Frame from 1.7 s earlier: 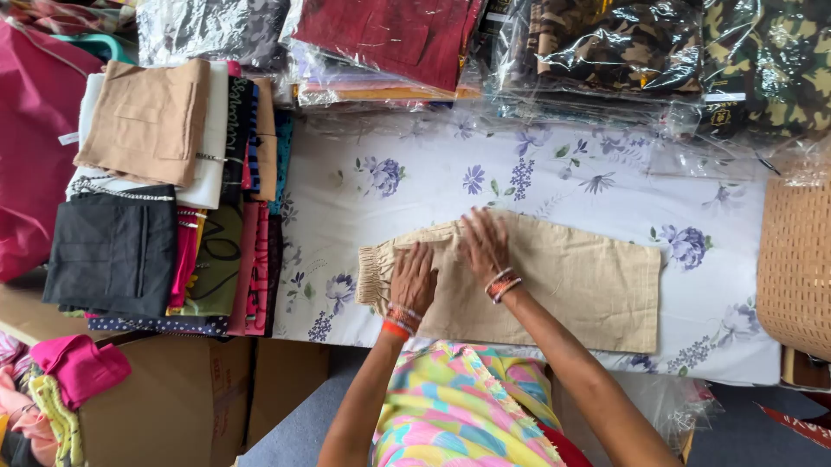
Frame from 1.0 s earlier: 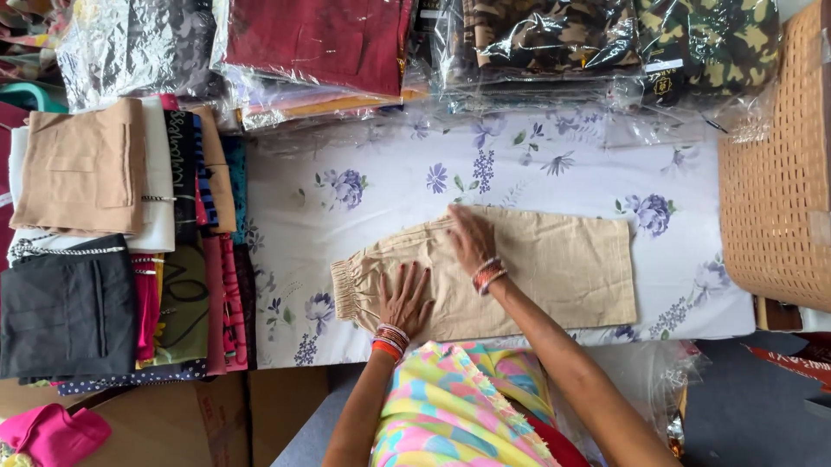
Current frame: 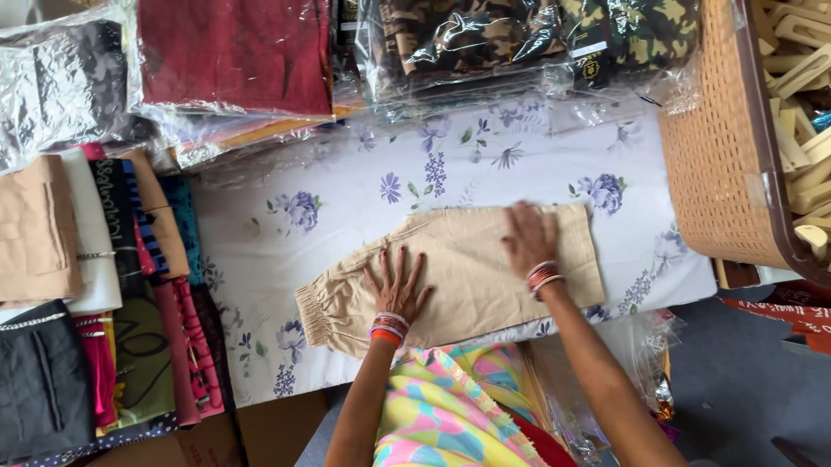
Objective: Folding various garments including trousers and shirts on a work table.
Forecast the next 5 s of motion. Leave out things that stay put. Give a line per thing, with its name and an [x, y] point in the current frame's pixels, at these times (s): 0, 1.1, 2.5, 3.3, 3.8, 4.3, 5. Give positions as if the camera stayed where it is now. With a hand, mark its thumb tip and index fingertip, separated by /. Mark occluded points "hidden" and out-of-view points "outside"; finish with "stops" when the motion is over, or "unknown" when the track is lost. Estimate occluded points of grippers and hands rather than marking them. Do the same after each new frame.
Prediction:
left hand: [432, 285]/[420, 251] [436, 280]/[421, 253] [446, 348]/[463, 328] [392, 333]/[376, 302] [443, 286]/[426, 256] [362, 286]/[343, 260] [375, 359]/[370, 333]
right hand: [502, 236]/[509, 206] [555, 215]/[573, 193] [557, 204]/[582, 174] [558, 276]/[592, 252] [433, 287]/[433, 254] [573, 211]/[603, 188] [546, 268]/[575, 237]

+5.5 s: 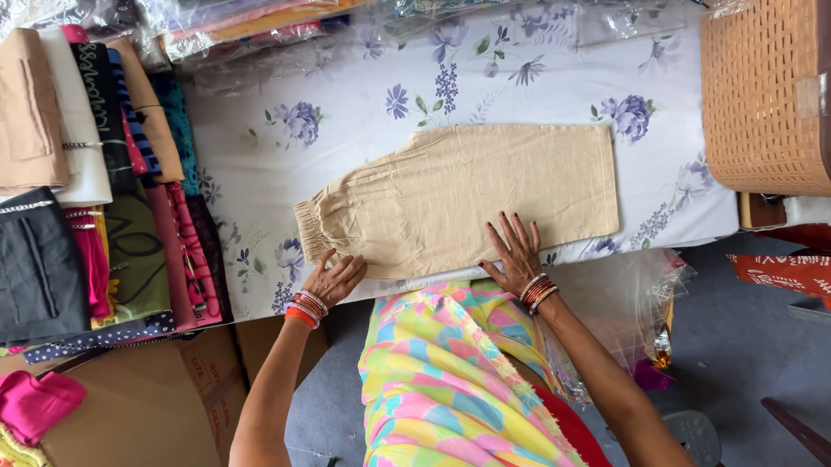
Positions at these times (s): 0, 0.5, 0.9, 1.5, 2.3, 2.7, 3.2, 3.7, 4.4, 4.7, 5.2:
beige trousers with elastic waistband: [461, 201] [463, 199] [472, 185] [498, 234] [459, 179] [457, 171] stops
left hand: [345, 278]/[364, 266] [344, 257]/[354, 244] [339, 218]/[342, 199] [298, 241]/[309, 220] [410, 232]/[401, 203] [401, 210]/[391, 188] [370, 215]/[347, 184] [436, 190]/[417, 157] [356, 157]/[343, 131] [434, 202]/[426, 169] [368, 225]/[345, 193]
right hand: [479, 262]/[489, 221] [468, 268]/[474, 225] [549, 238]/[548, 214] [679, 179]/[681, 181] [590, 177]/[624, 141] [533, 179]/[546, 154] [558, 181]/[587, 148] [444, 191]/[456, 151] [569, 108]/[597, 74] [455, 192]/[469, 153] [573, 171]/[606, 138]

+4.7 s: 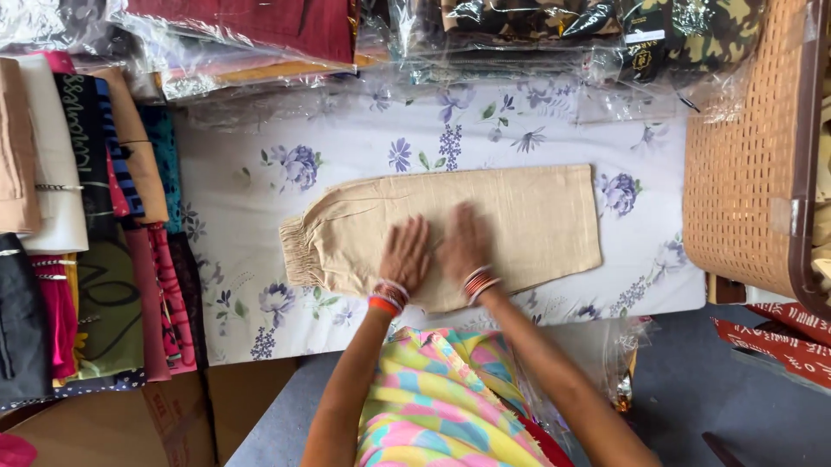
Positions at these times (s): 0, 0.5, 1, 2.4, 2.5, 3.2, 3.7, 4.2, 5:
beige trousers with elastic waistband: [445, 233] [445, 233] [445, 233] [445, 233] [445, 233] [452, 229] [408, 240] [390, 236] [377, 231]
left hand: [423, 253]/[417, 219] [354, 274]/[333, 240] [432, 275]/[427, 240] [390, 269]/[389, 242] [383, 269]/[382, 245] [356, 276]/[351, 258] [336, 285]/[331, 270] [300, 308]/[296, 296] [344, 249]/[338, 228]
right hand: [444, 243]/[461, 206] [560, 234]/[594, 206] [422, 278]/[428, 237] [581, 235]/[611, 226] [581, 236]/[610, 228] [581, 224]/[591, 226] [440, 215]/[456, 208] [355, 255]/[365, 238] [399, 273]/[395, 248]

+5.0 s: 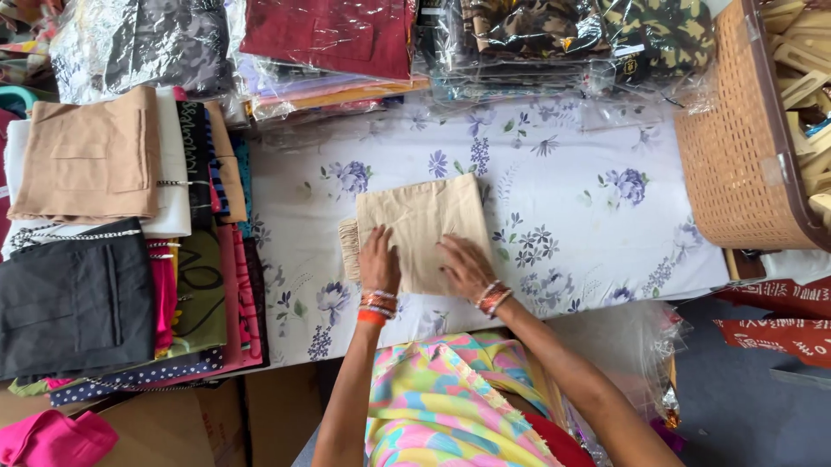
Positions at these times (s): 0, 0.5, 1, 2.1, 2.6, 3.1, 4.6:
left hand: [395, 249]/[389, 229] [406, 242]/[374, 217] [428, 217]/[413, 188] [380, 213]/[358, 192] [422, 222]/[405, 197] [382, 242]/[360, 221] [358, 246]/[308, 240]
right hand: [442, 270]/[438, 246] [454, 265]/[464, 227] [452, 228]/[459, 196] [452, 174]/[466, 180] [440, 208]/[457, 175] [442, 203]/[459, 170] [463, 282]/[466, 247]

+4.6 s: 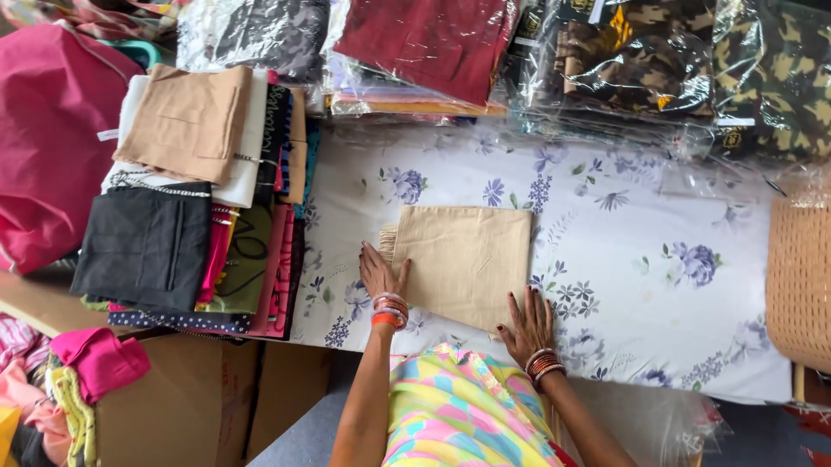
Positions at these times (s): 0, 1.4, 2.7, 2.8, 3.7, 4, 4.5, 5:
beige trousers with elastic waistband: [457, 266] [480, 208] [211, 217] [207, 219] [207, 226] [195, 231] [205, 220] [227, 218]
left hand: [407, 259]/[363, 242] [438, 248]/[415, 182] [188, 298]/[145, 310] [186, 296]/[136, 311] [196, 299]/[156, 311] [174, 311]/[151, 315] [195, 311]/[132, 310] [241, 331]/[239, 313]
right hand: [500, 324]/[513, 291] [478, 240]/[466, 227] [250, 160]/[253, 139] [245, 162]/[249, 140] [253, 172]/[240, 142] [243, 189]/[225, 155] [205, 212]/[187, 177] [226, 158]/[240, 132]

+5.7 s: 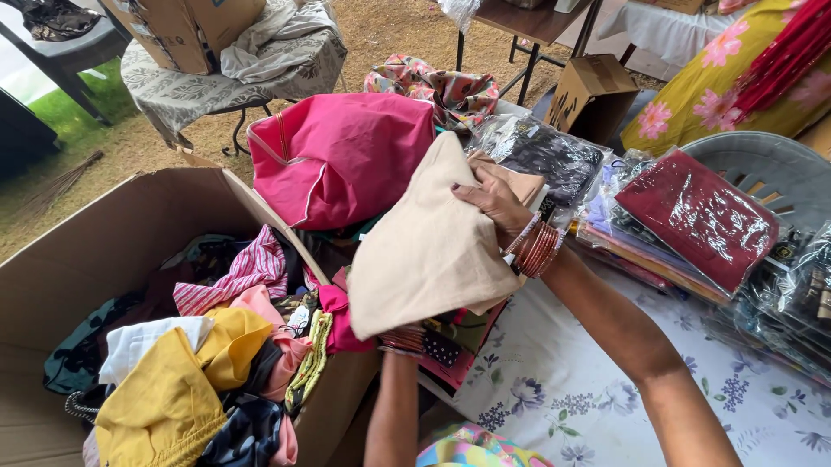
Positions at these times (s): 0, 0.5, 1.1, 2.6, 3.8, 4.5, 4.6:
beige trousers with elastic waistband: [426, 246] [425, 276] [435, 271] [430, 296] stops
mustard yellow garment: [158, 405] [158, 405] [158, 405] [155, 442] [618, 394] outside outside
left hand: [411, 279]/[400, 257] [325, 239]/[349, 236] [354, 234]/[359, 211] [245, 420]/[202, 438] [543, 410]/[537, 405] outside outside
right hand: [454, 188]/[449, 168] [485, 284]/[508, 270] [502, 279]/[508, 267] [505, 368]/[504, 336] outside/[621, 463] outside outside

